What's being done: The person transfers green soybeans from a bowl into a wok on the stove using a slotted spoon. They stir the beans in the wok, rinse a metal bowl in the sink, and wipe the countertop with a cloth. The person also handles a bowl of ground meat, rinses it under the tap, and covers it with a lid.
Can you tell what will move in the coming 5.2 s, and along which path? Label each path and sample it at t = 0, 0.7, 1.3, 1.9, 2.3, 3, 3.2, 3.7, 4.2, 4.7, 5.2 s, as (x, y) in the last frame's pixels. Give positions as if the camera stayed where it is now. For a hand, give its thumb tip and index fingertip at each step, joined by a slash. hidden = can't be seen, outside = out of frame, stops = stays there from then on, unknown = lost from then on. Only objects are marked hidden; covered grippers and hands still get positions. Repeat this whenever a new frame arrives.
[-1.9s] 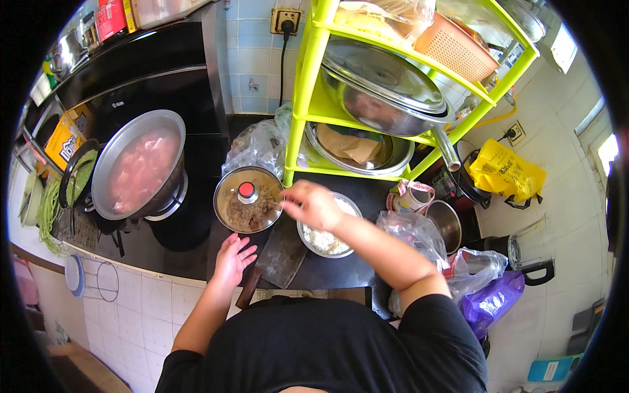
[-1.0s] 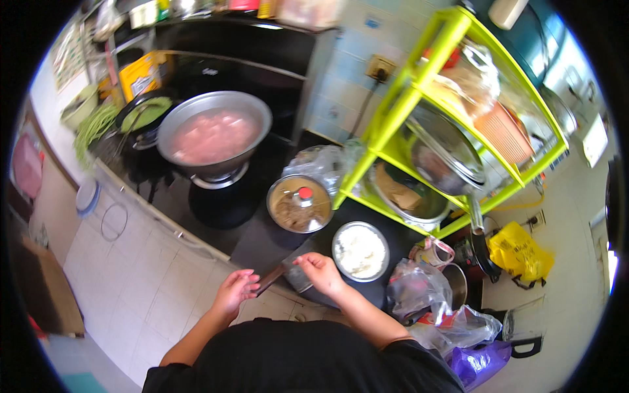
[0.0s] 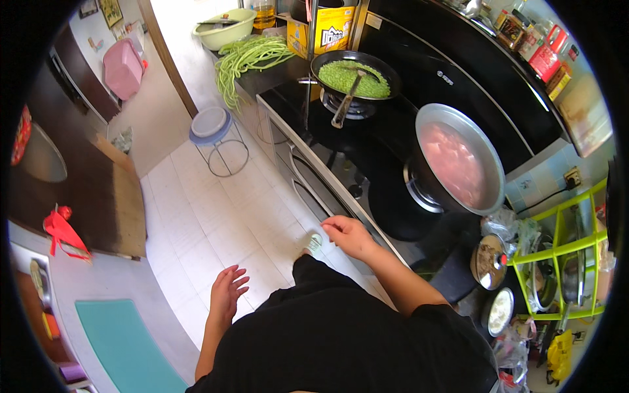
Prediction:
metal slotted spoon: (355, 85) (363, 81) (395, 59) (390, 77) (353, 76) (350, 71) (366, 66) (385, 79) (346, 73) (360, 64) (358, 75)
left hand: (231, 271)/(237, 266) (273, 146)/(279, 149) (286, 104)/(292, 109) (288, 111)/(293, 117) (280, 113)/(284, 118) stops
right hand: (326, 228)/(324, 226) (349, 121)/(350, 124) (360, 121)/(364, 116) (377, 109)/(389, 113) (353, 92)/(350, 98) (350, 94)/(350, 101) (360, 92)/(362, 98) (371, 105)/(378, 110) (353, 92)/(347, 95) (350, 86)/(354, 95) (349, 106)/(364, 99)

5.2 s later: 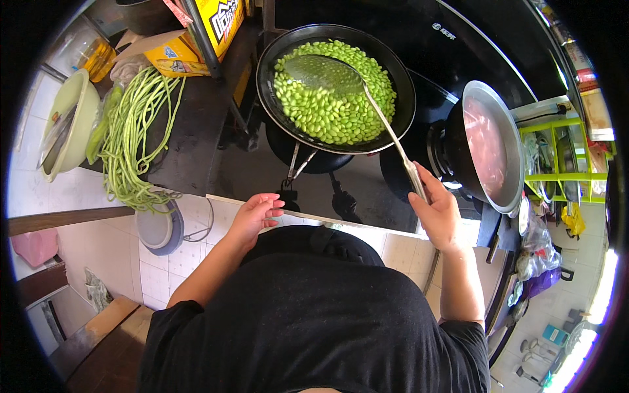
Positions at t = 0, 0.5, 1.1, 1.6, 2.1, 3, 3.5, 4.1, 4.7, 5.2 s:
metal slotted spoon: (371, 100) (371, 92) (370, 114) stops
large stainless steel basin: hidden hidden hidden (479, 356) (479, 356) (475, 350) (469, 347) (470, 350) (474, 352) (490, 354)
left hand: (270, 201)/(278, 197) (267, 203)/(275, 201) (307, 227)/(313, 226) (431, 316)/(428, 314) (454, 335)/(450, 335) (484, 336)/(483, 332) (473, 337)/(471, 335) (471, 339)/(471, 336) (474, 340)/(475, 338) (490, 348)/(491, 345)
right hand: (414, 194)/(418, 162) (398, 178)/(410, 150) (437, 272)/(447, 265) (433, 365)/(439, 363) (425, 380)/(424, 378) (465, 366)/(465, 367) (465, 360)/(465, 360) (466, 362)/(466, 361) (470, 365)/(470, 364) (490, 366)/(491, 364)

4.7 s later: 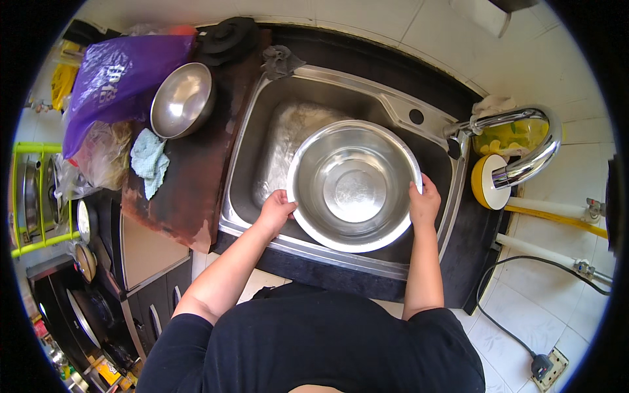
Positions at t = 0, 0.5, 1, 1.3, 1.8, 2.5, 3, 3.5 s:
large stainless steel basin: (354, 186) (293, 222) (182, 322) (177, 356) (180, 384) (164, 388) (157, 384) (151, 381)
left hand: (298, 202)/(295, 198) (231, 264)/(225, 255) (183, 376)/(180, 373) outside outside outside outside outside
right hand: (412, 183)/(419, 174) (388, 194)/(394, 171) (177, 302)/(169, 288) (154, 339)/(148, 330) (155, 365)/(151, 361) (144, 375)/(142, 372) (144, 374)/(141, 370) (141, 374)/(137, 369)

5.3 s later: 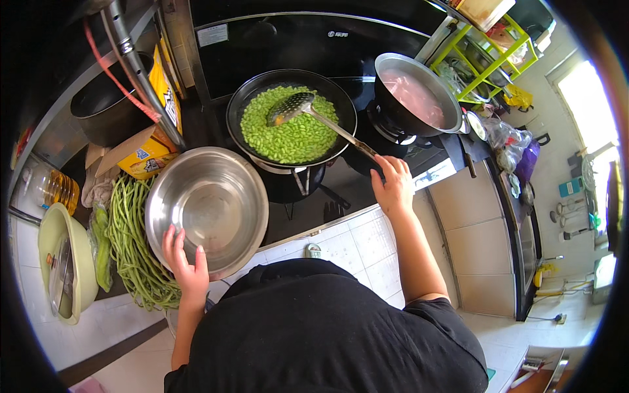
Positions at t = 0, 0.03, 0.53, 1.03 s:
metal slotted spoon: (316, 115) (316, 114) (325, 117) (347, 89)
left hand: (198, 249)/(183, 231) (202, 248)/(188, 230) (226, 238)/(216, 226) (226, 237)/(217, 228)
right hand: (375, 172)/(378, 158) (376, 169)/(379, 153) (394, 165)/(387, 144) (390, 153)/(382, 148)

